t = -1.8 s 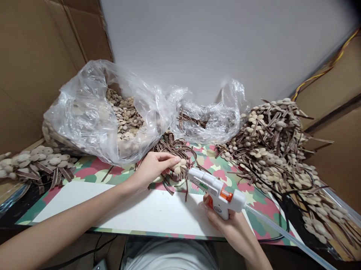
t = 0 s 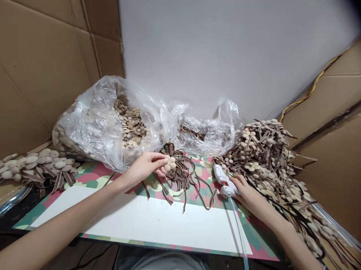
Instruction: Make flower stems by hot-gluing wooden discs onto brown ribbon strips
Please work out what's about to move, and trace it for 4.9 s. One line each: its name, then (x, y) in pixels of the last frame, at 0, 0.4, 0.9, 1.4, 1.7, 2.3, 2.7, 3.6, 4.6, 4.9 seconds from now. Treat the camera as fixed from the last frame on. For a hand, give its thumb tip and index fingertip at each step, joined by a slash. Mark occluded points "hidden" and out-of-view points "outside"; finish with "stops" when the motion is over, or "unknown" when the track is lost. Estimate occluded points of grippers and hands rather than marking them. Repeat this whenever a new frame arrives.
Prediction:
beige five-petal flower piece: (170, 164) (174, 161) (182, 179) (183, 192) (184, 193) (189, 190) (190, 189) (192, 198) stops
brown ribbon strip: hidden hidden (189, 163) (196, 183) (191, 178) (179, 194) (178, 194) (187, 180) stops
left hand: (171, 160)/(174, 161) (171, 162)/(172, 158) (178, 175)/(179, 177) (181, 190)/(182, 191) (181, 190)/(183, 193) (184, 187)/(185, 188) (188, 187)/(189, 189) (192, 195)/(189, 198) stops
right hand: (233, 191)/(227, 184) (214, 166)/(207, 168) (189, 162)/(189, 165) (199, 185)/(198, 184) (191, 174)/(188, 172) (183, 177)/(180, 166) (181, 175)/(179, 170) (184, 171)/(182, 166) (186, 171)/(184, 167) (187, 171)/(185, 166)

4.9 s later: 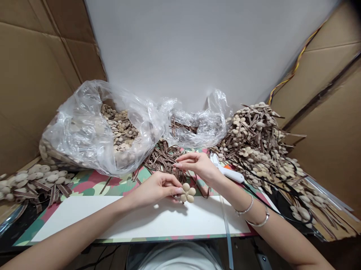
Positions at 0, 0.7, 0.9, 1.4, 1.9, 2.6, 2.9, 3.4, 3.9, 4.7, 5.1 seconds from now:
beige five-petal flower piece: (187, 193) (185, 185) (185, 185) (185, 185) (185, 185) (185, 187) (178, 172) (176, 167) (177, 167) (174, 168) (173, 167)
brown ribbon strip: (182, 174) (175, 191) (175, 191) (175, 192) (175, 192) (176, 191) (190, 168) (182, 184) (183, 183) (181, 183) (180, 181)
left hand: (184, 189)/(184, 192) (181, 184)/(182, 185) (181, 183)/(183, 184) (181, 184)/(183, 185) (182, 184)/(183, 185) (183, 185)/(183, 187) (174, 171)/(175, 172) (173, 168)/(173, 170) (173, 169)/(172, 171) (174, 171)/(174, 166) (173, 170)/(173, 165)
right hand: (178, 166)/(177, 161) (177, 169)/(174, 163) (177, 170)/(175, 168) (176, 174)/(175, 175) (175, 170)/(173, 171) (175, 168)/(176, 172) (188, 156)/(186, 158) (179, 174)/(186, 166) (178, 173)/(188, 167) (178, 177)/(186, 170) (179, 177)/(182, 170)

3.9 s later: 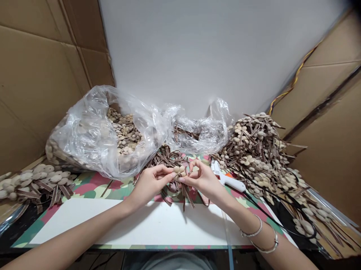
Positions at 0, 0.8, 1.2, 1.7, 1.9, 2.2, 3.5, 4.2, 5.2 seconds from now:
brown ribbon strip: (185, 189) (183, 189) (182, 187) (180, 184) (179, 184) (180, 183) (181, 188) (183, 187) (175, 187)
left hand: (176, 175)/(175, 176) (177, 176)/(177, 171) (176, 176)/(176, 170) (173, 174)/(174, 169) (173, 174)/(173, 169) (174, 174)/(173, 169) (180, 178)/(178, 174) (178, 177)/(177, 175) (178, 174)/(173, 187)
right hand: (181, 178)/(191, 173) (181, 182)/(189, 176) (182, 183)/(185, 176) (184, 189)/(183, 177) (184, 188)/(182, 179) (188, 184)/(183, 174) (184, 181)/(180, 180) (186, 181)/(182, 179) (181, 190)/(180, 186)

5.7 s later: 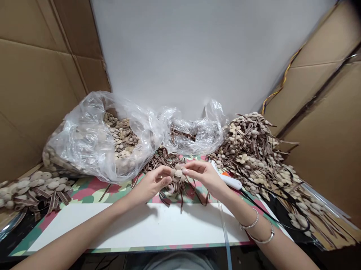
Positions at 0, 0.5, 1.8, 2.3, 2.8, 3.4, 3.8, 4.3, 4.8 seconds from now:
white hot glue gun: (221, 176) (221, 176) (221, 176) (221, 176) (220, 174) (258, 143) (218, 158) stops
beige five-petal flower piece: hidden hidden hidden hidden hidden (186, 120) (187, 147) (187, 149) (186, 153)
left hand: (174, 179)/(176, 178) (181, 187)/(185, 193) (138, 120)/(136, 125) (127, 129)/(127, 129) unknown

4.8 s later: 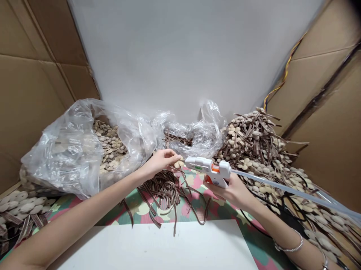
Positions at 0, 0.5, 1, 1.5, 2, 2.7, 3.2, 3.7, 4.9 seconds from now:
white hot glue gun: (212, 170) (211, 169) (212, 170) (213, 170) (214, 171) (215, 170) (213, 171) (214, 171) (212, 195)
beige five-petal flower piece: (179, 163) (179, 163) (180, 162) (180, 160) (180, 159) (178, 160) (179, 161) (178, 159) (167, 154)
left hand: (182, 157)/(180, 161) (182, 156)/(181, 161) (183, 156)/(182, 161) (182, 155)/(182, 159) (181, 153)/(180, 157) (180, 154)/(178, 159) (181, 155)/(179, 160) (181, 154)/(178, 158) (170, 149)/(172, 152)
right hand: (207, 184)/(211, 187) (206, 183)/(210, 187) (207, 184)/(211, 187) (207, 185)/(212, 188) (208, 186)/(213, 189) (208, 184)/(212, 186) (207, 186)/(214, 190) (208, 185)/(214, 189) (221, 202)/(215, 191)

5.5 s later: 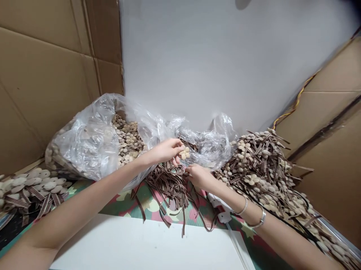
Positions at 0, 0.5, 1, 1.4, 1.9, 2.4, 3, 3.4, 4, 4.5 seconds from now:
beige five-petal flower piece: (184, 153) (188, 185) (197, 188) (204, 190) (198, 183) (199, 167) (201, 179) (186, 182) hidden hidden
brown ribbon strip: hidden (200, 177) (206, 180) (206, 177) (206, 192) (209, 181) (210, 188) (211, 186) (210, 193) (209, 188)
left hand: (187, 149)/(186, 152) (191, 177)/(197, 174) unknown
right hand: (188, 176)/(187, 179) (203, 178)/(205, 180) (206, 174)/(204, 173) (205, 173)/(205, 172) (206, 184)/(202, 182) (210, 177)/(206, 172) (208, 181)/(203, 175) (211, 179)/(208, 172) (209, 176)/(206, 170) (211, 177)/(207, 177)

